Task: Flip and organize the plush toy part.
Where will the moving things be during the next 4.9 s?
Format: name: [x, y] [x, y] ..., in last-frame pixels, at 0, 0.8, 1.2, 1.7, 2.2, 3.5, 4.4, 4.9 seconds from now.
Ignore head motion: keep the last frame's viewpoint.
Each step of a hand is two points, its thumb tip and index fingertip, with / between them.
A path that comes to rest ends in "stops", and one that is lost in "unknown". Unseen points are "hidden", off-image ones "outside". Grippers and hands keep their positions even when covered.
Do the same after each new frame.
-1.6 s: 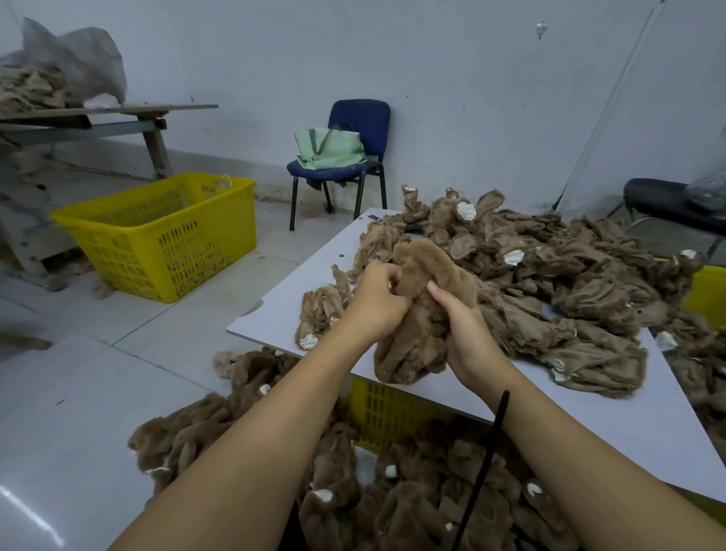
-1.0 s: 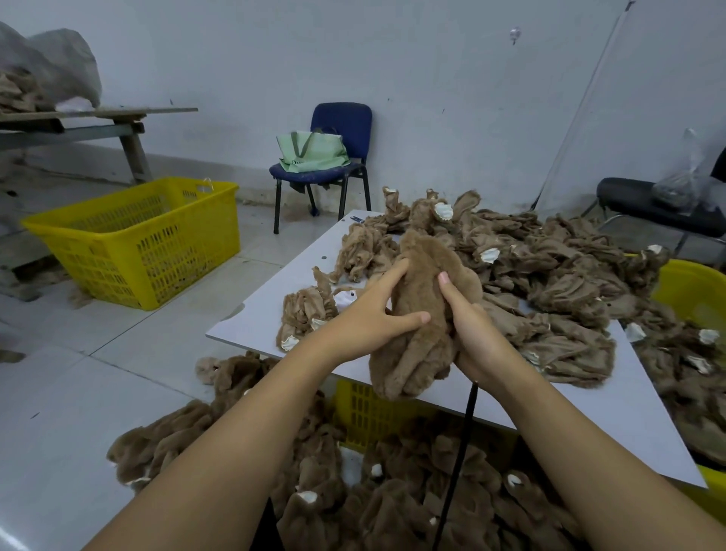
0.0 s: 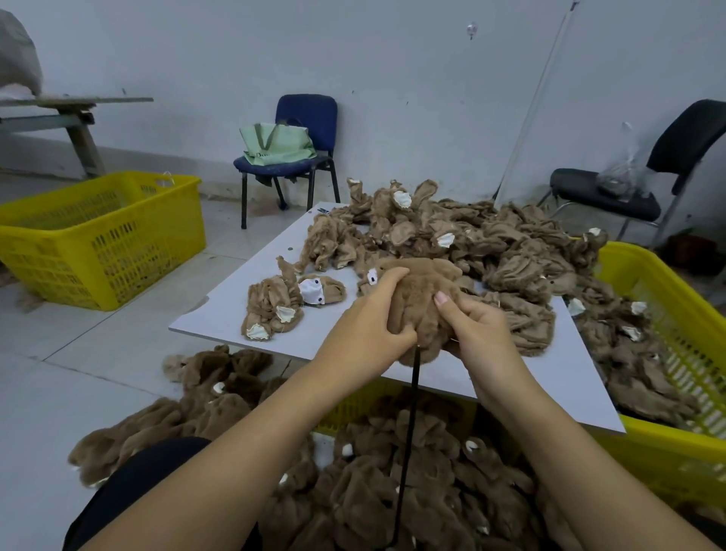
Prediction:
brown unstuffed plush toy skin: [421, 304] [418, 305] [420, 310] [412, 312] [413, 310] [449, 288] [460, 332] [470, 316]
left hand: [416, 321]/[410, 265] [391, 330]/[389, 326] [394, 301]/[392, 309] [400, 291]/[408, 298] [365, 256]/[397, 263] [405, 329]/[395, 334] [445, 368]/[418, 331] [435, 348]/[428, 336]
right hand: [438, 293]/[417, 303] [438, 294]/[408, 297] [431, 305]/[421, 304] [423, 306]/[413, 307] [419, 316]/[417, 301] [439, 341]/[434, 308] [428, 345]/[413, 343] [511, 313]/[500, 304]

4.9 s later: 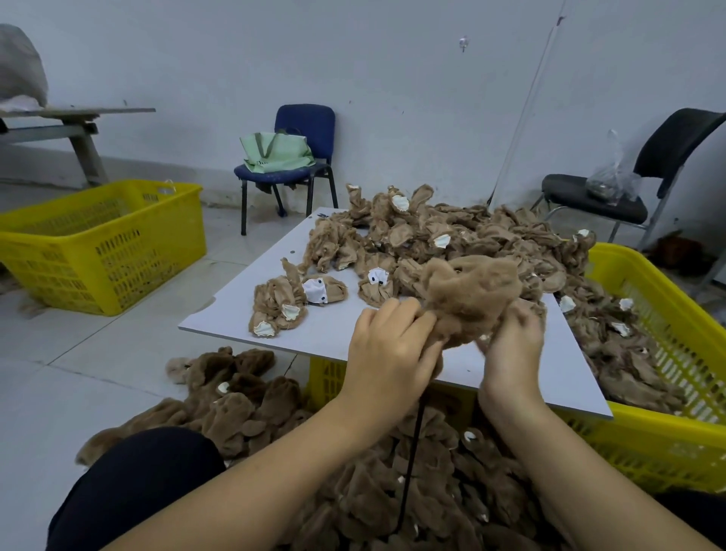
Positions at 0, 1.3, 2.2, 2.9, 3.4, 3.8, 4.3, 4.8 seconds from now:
brown unstuffed plush toy skin: [465, 304] [427, 353] [424, 372] [426, 356] [416, 369] [413, 368] [417, 356] [416, 349]
left hand: [434, 332]/[428, 322] [420, 348]/[426, 325] [415, 338]/[433, 315] [424, 326]/[438, 310] [425, 327]/[423, 338] [423, 345]/[427, 337] [424, 324]/[420, 329] [426, 313]/[423, 320]
right hand: [503, 302]/[493, 295] [413, 342]/[417, 324] [422, 340]/[410, 333] [428, 339]/[409, 327] [418, 348]/[398, 342] [419, 354]/[397, 346] [420, 338]/[402, 333] [419, 335]/[398, 328]

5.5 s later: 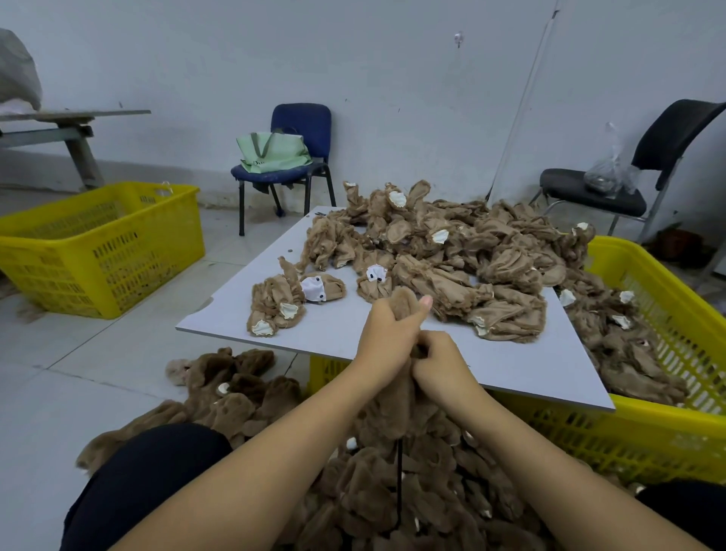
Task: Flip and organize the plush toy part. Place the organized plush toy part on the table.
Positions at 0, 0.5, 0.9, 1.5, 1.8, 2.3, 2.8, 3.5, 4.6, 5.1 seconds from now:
brown unstuffed plush toy skin: [403, 373] [404, 389] [399, 364] [419, 329] [426, 351] [419, 357] [414, 353] [421, 370] [418, 365] [413, 357]
left hand: [431, 295]/[411, 322] [432, 313]/[415, 328] [449, 287]/[420, 315] [428, 312]/[419, 300] [426, 333]/[422, 316] [398, 368]/[416, 314] [403, 366]/[413, 311] [416, 362]/[424, 305] [407, 338]/[422, 310] [430, 305]/[423, 311]
right hand: [417, 365]/[405, 363] [422, 369]/[417, 370] [400, 322]/[395, 339] [435, 296]/[411, 307] [437, 304]/[439, 293] [386, 340]/[393, 312] [388, 343]/[394, 327] [399, 346]/[392, 334] [394, 342]/[388, 337] [403, 342]/[388, 326]

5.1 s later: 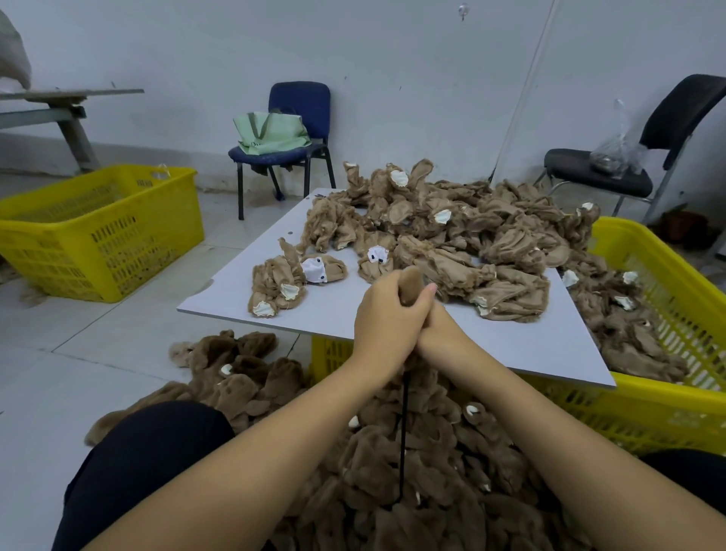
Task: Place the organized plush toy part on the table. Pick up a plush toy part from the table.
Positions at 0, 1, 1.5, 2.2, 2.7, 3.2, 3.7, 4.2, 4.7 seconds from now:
brown unstuffed plush toy skin: [415, 335] [406, 346] [408, 347] [417, 305] [414, 320] [409, 342] [400, 356] [402, 353] [404, 344]
left hand: [433, 283]/[426, 289] [431, 304]/[422, 312] [434, 300]/[413, 307] [412, 313]/[391, 313] [416, 270]/[428, 279] [420, 270]/[432, 281] [456, 301]/[425, 298] [425, 287]/[428, 294] [430, 281]/[427, 285]
right hand: [405, 321]/[390, 306] [395, 346]/[388, 326] [423, 340]/[416, 345] [403, 264]/[398, 272] [426, 264]/[445, 273] [430, 263]/[403, 283] [421, 313]/[415, 316] [414, 253]/[401, 288] [422, 256]/[406, 287]

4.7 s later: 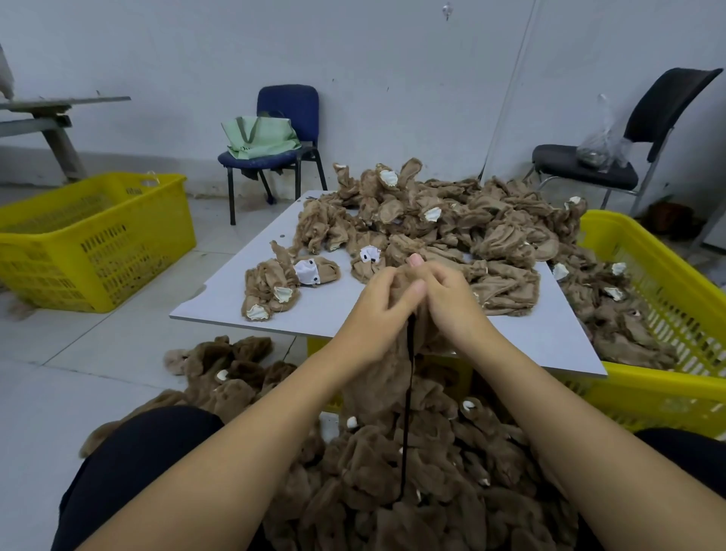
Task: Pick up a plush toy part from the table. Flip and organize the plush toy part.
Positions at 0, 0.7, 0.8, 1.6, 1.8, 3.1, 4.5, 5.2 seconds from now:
brown unstuffed plush toy skin: [397, 341] [413, 307] [418, 308] [400, 303] [400, 313] [423, 285] [409, 305] [402, 324]
left hand: [421, 277]/[418, 282] [433, 273]/[424, 239] [438, 280]/[427, 239] [412, 295]/[379, 289] [410, 297]/[392, 290] [401, 324]/[408, 325] [426, 290]/[410, 275] [424, 307]/[422, 277]
right hand: [412, 253]/[397, 284] [430, 222]/[405, 250] [435, 230]/[413, 254] [425, 291]/[442, 301] [418, 303]/[414, 316] [423, 320]/[408, 306] [431, 284]/[403, 267] [408, 270]/[410, 283]

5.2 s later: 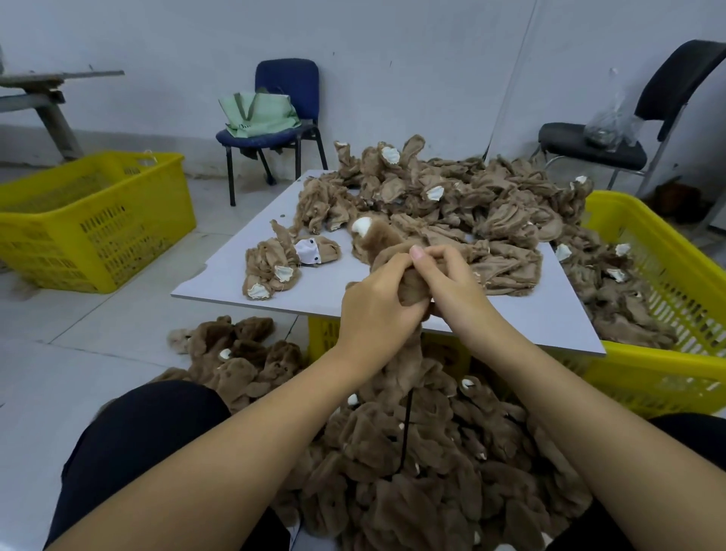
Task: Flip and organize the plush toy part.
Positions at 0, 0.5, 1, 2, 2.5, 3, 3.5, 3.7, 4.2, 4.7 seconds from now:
brown unstuffed plush toy skin: [403, 301] [409, 328] [408, 312] [414, 336] [411, 343] [410, 336] [405, 340] [405, 331] [395, 344] [397, 342]
left hand: [425, 284]/[423, 254] [413, 270]/[412, 254] [416, 246]/[413, 248] [425, 279]/[418, 276] [428, 263]/[420, 292] [433, 254]/[410, 273] [421, 273]/[395, 280] [418, 257]/[394, 258] [417, 293]/[393, 294] [424, 298]/[402, 293]
right hand: [409, 246]/[411, 261] [418, 258]/[403, 276] [421, 240]/[400, 261] [430, 268]/[418, 290] [408, 285]/[396, 287] [410, 268]/[393, 258] [401, 284]/[386, 292] [402, 274]/[392, 298] [394, 301]/[389, 325] [397, 305]/[383, 303]

